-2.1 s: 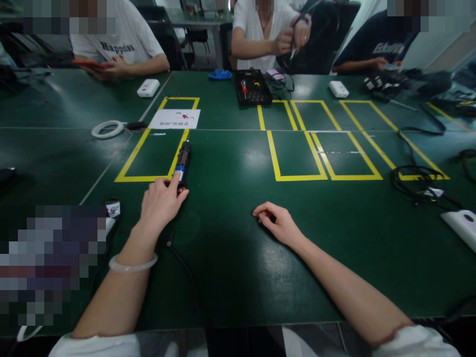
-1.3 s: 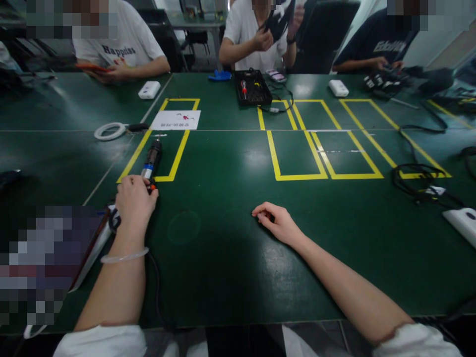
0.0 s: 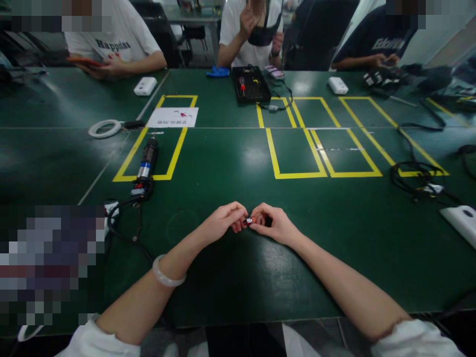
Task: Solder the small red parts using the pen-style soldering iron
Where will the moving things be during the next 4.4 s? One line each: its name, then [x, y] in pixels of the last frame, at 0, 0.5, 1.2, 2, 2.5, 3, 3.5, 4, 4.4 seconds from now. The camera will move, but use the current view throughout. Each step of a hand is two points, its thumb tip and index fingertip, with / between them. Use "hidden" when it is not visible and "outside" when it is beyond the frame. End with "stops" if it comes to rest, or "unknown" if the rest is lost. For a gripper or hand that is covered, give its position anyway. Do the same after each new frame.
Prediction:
black and blue pen-style corded tool: [147, 167] [147, 167] [147, 167] [147, 166] [172, 167] [236, 183] [249, 188] [251, 187] [252, 184]
small red part with metal tab: [249, 221] [251, 219] [248, 220] [248, 218] [249, 215] [253, 209] [253, 213] [253, 212] [248, 212]
left hand: [246, 210]/[246, 217] [249, 222]/[248, 220] [249, 227]/[246, 218] [159, 186]/[139, 179] [184, 190]/[168, 179] [241, 215]/[234, 188] [252, 224]/[245, 194] [255, 222]/[246, 193] [249, 214]/[243, 188]
right hand: [251, 227]/[252, 220] [250, 226]/[251, 217] [252, 225]/[251, 218] [253, 224]/[251, 218] [253, 221]/[252, 215] [257, 214]/[256, 209] [257, 216]/[255, 214] [261, 211]/[258, 212] [262, 213]/[254, 213]

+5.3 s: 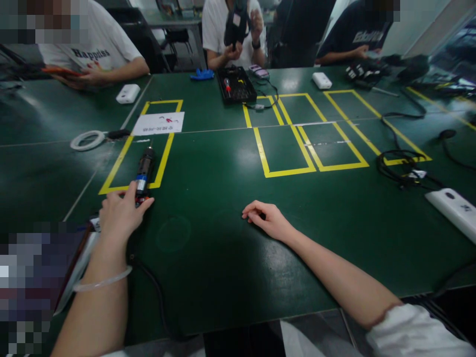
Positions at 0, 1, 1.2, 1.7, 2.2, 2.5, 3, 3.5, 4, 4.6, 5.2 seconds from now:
black and blue pen-style corded tool: [144, 177] [122, 179] [122, 179] [122, 179] [122, 179] [122, 179] [122, 179] [122, 179] [127, 179] [180, 179] [234, 188]
small red part with metal tab: [143, 199] [126, 198] [130, 186] [239, 223] [242, 221] [239, 221] [240, 219] [241, 218] [240, 218] [242, 213] [247, 211]
left hand: [153, 196]/[136, 185] [135, 198]/[125, 199] [143, 191]/[138, 185] [242, 224]/[240, 212] [240, 222]/[240, 224] [241, 226]/[239, 222] [240, 224]/[240, 218] [223, 213]/[221, 205] [146, 200]/[124, 195] [194, 202]/[180, 187] [245, 221]/[235, 194]
right hand: [250, 215]/[244, 215] [249, 215]/[243, 217] [249, 216]/[243, 217] [242, 232]/[239, 221] [242, 229]/[243, 221] [242, 225]/[243, 219] [245, 224]/[243, 218] [245, 224]/[243, 218] [245, 223]/[243, 217] [246, 219]/[244, 214] [250, 214]/[249, 211]

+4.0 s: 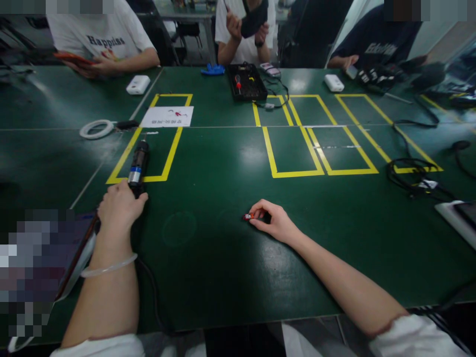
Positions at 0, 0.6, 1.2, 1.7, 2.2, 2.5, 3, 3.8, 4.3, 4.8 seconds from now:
black and blue pen-style corded tool: [137, 170] [191, 173] [247, 186] [247, 186] [239, 183] [194, 173] [137, 171] [132, 171] stops
small red part with metal tab: [248, 216] [250, 212] [254, 210] [251, 210] [234, 208] [193, 196] [139, 194] [138, 193] [133, 191] [247, 213]
left hand: [154, 192]/[131, 186] [201, 198]/[187, 181] [252, 220]/[244, 192] [255, 215]/[243, 189] [237, 209]/[232, 185] [197, 197]/[188, 178] [149, 192]/[132, 180] [149, 194]/[134, 193] [144, 190]/[131, 191] [246, 212]/[251, 203]
right hand: [252, 221]/[251, 216] [253, 218]/[252, 213] [257, 213]/[256, 210] [258, 210]/[255, 213] [261, 208]/[257, 213] [261, 208]/[257, 213] [259, 208]/[256, 214] [256, 209]/[253, 215] [257, 207]/[253, 212] [254, 221]/[250, 209]

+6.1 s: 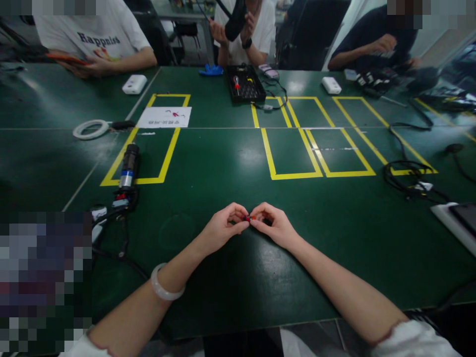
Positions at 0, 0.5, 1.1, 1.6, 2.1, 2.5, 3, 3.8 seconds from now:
black and blue pen-style corded tool: [127, 175] [127, 175] [128, 174] [147, 174] [227, 182] [246, 190] [245, 189] [208, 181]
small red part with metal tab: [248, 218] [248, 220] [248, 218] [249, 216] [252, 211] [252, 213] [252, 214] [205, 205]
left hand: [250, 224]/[248, 218] [249, 224]/[246, 219] [149, 194]/[123, 183] [168, 200]/[148, 186] [236, 216]/[225, 189] [252, 227]/[243, 196] [253, 219]/[243, 192] [210, 205]/[200, 182]
right hand: [251, 223]/[251, 219] [251, 225]/[251, 219] [252, 222]/[251, 216] [251, 220]/[252, 216] [255, 215]/[254, 211] [255, 217]/[254, 213] [262, 213]/[257, 211] [259, 217]/[252, 217]

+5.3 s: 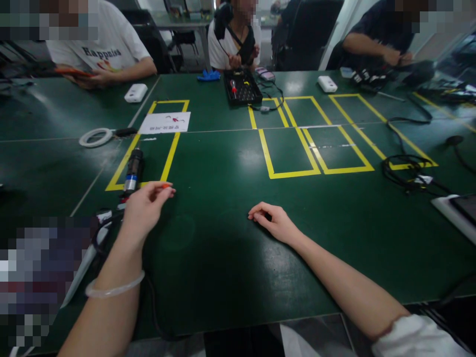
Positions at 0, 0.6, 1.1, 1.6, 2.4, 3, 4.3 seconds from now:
black and blue pen-style corded tool: [132, 177] [132, 177] [132, 177] [132, 177] [132, 177] [132, 177] [241, 189]
small red part with metal tab: [167, 186] [248, 222] [248, 220] [247, 219] [245, 219] [247, 219] [254, 212]
left hand: [171, 190]/[171, 185] [243, 214]/[248, 214] [247, 222]/[248, 223] [248, 223]/[246, 218] [247, 224]/[243, 218] [151, 197]/[129, 188] [247, 223]/[240, 194]
right hand: [256, 215]/[250, 216] [248, 227]/[247, 221] [248, 226]/[247, 220] [249, 224]/[249, 220] [251, 224]/[248, 219] [251, 223]/[248, 219] [256, 217]/[255, 214]

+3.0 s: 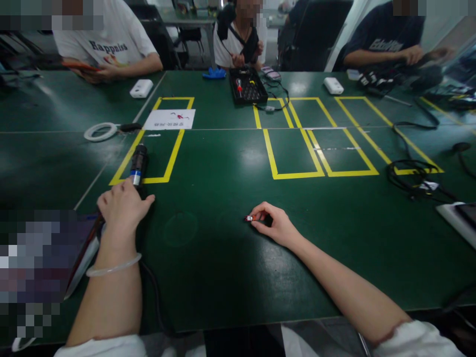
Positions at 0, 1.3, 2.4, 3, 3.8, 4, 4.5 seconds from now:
black and blue pen-style corded tool: [137, 173] [247, 188] [249, 187] [176, 171] [143, 169] stops
small red part with metal tab: [250, 218] [257, 212] [246, 212] [173, 195] [145, 193] stops
left hand: [155, 193]/[134, 183] [250, 223]/[244, 193] [249, 215]/[242, 191] [181, 195]/[167, 179] [152, 192]/[136, 182] [152, 193]/[138, 188] [152, 195]/[141, 191]
right hand: [254, 223]/[251, 218] [259, 217]/[258, 214] stops

